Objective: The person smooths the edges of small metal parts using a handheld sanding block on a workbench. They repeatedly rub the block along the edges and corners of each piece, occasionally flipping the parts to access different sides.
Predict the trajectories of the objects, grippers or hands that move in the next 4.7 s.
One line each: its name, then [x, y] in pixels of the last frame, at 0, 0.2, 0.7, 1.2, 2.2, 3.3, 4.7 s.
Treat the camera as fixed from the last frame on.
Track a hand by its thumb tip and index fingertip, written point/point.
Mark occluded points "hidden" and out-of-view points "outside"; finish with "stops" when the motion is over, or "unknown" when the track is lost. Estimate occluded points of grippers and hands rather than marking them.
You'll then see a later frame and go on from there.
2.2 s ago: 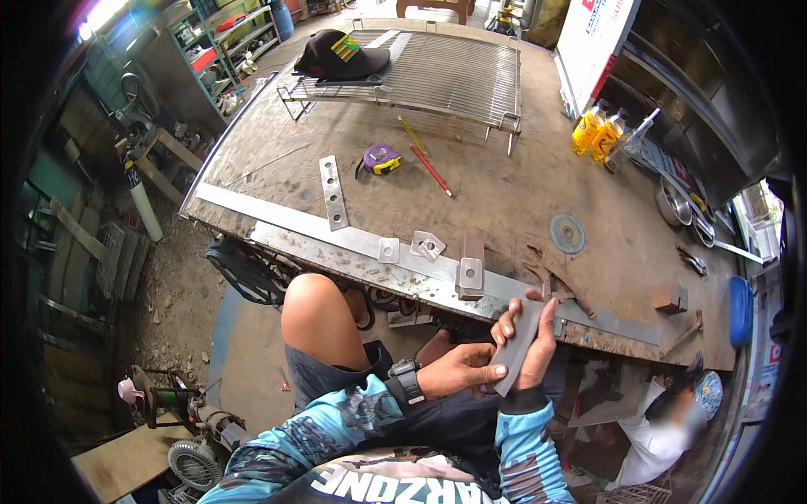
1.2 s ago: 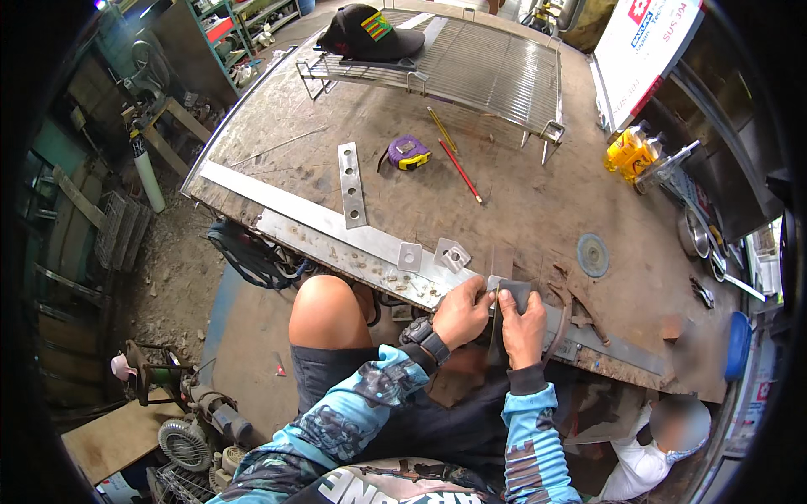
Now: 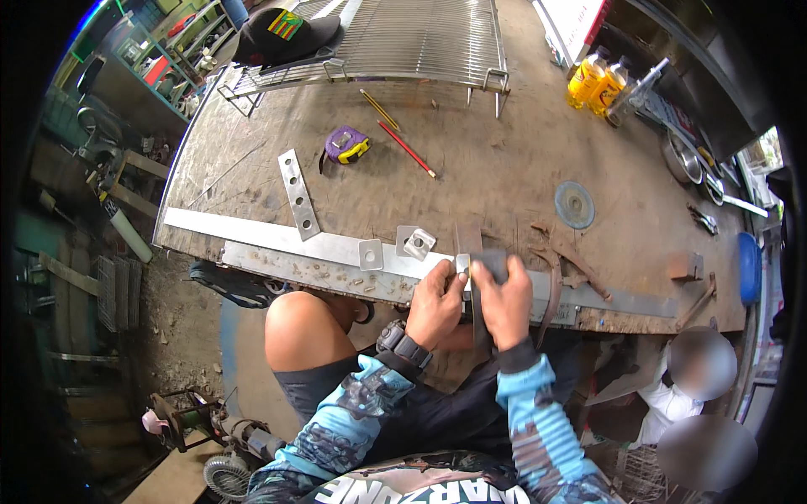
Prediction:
dark gray sanding block: [488, 295] [484, 296] [498, 299] [495, 262] [502, 295] [490, 308] [487, 284]
left hand: [462, 276]/[453, 286] [460, 275]/[451, 284] [471, 274]/[465, 278] [471, 272]/[464, 276] [474, 272]/[466, 276] [467, 274]/[455, 287] [462, 274]/[452, 282]
right hand: [475, 266]/[494, 272] [472, 270]/[490, 274] [483, 272]/[494, 275] [483, 241]/[498, 249] [486, 272]/[500, 277] [477, 282]/[494, 288] [478, 257]/[493, 265]

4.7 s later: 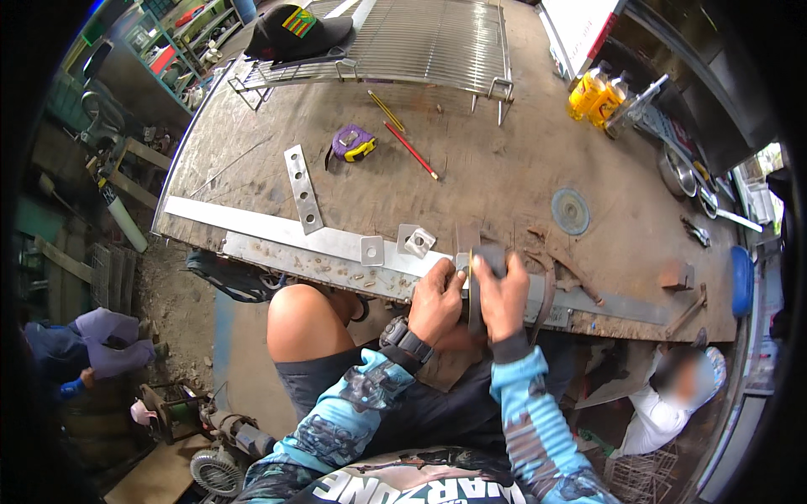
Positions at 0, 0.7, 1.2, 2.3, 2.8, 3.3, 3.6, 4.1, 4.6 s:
dark gray sanding block: [485, 285] [476, 272] [484, 307] [495, 290] [487, 306] [484, 283] [482, 309] [477, 271] [474, 302]
right hand: [478, 258]/[492, 267] [472, 245]/[489, 256] [476, 280]/[488, 286] [489, 265]/[499, 275] [480, 280]/[497, 296] [478, 254]/[495, 267] [475, 281]/[492, 293] [475, 244]/[494, 260] [469, 277]/[488, 288]

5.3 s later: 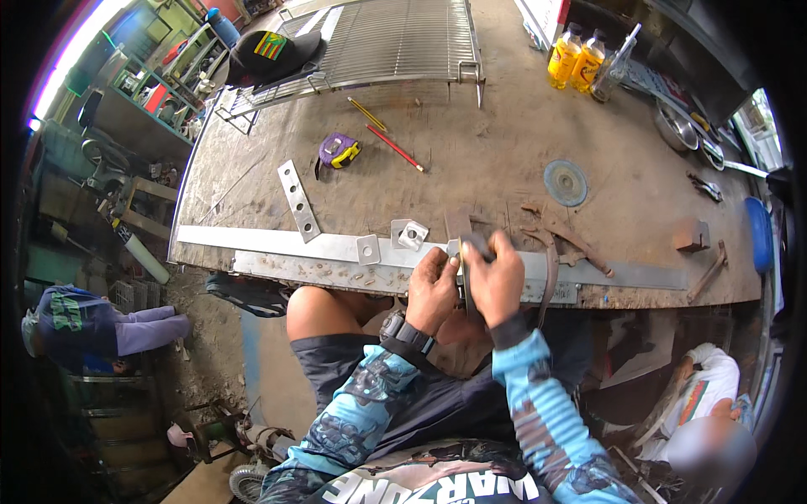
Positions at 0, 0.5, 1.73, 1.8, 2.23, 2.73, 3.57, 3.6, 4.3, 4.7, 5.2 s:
dark gray sanding block: [473, 273] [478, 294] [478, 278] [476, 258] [475, 257] [477, 260] [471, 283] [475, 291] [469, 249] [467, 249] [462, 283]
right hand: [467, 243]/[491, 256] [471, 268]/[491, 276] [470, 249]/[491, 257] [467, 228]/[489, 237] [467, 231]/[490, 241] [470, 234]/[491, 243] [467, 250]/[490, 262] [467, 262]/[490, 274] [461, 228]/[477, 233] [459, 237]/[474, 241] [459, 265]/[474, 267]

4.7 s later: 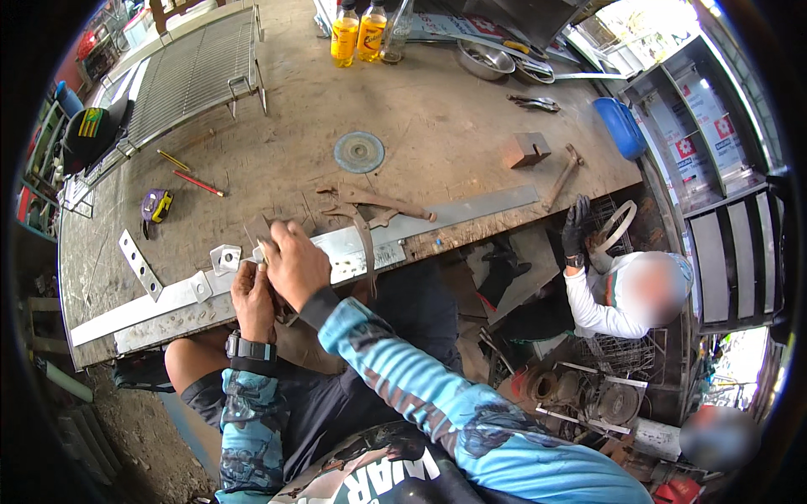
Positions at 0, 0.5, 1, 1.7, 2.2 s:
dark gray sanding block: [277, 252] [284, 286] [290, 269] [308, 287] [292, 265]
left hand: [265, 266]/[268, 275] [264, 267]/[267, 276] [272, 265]/[271, 272] stops
right hand: [266, 244]/[280, 242] [274, 270]/[290, 266] [270, 250]/[291, 252] [291, 269]/[311, 265] [274, 243]/[299, 242]

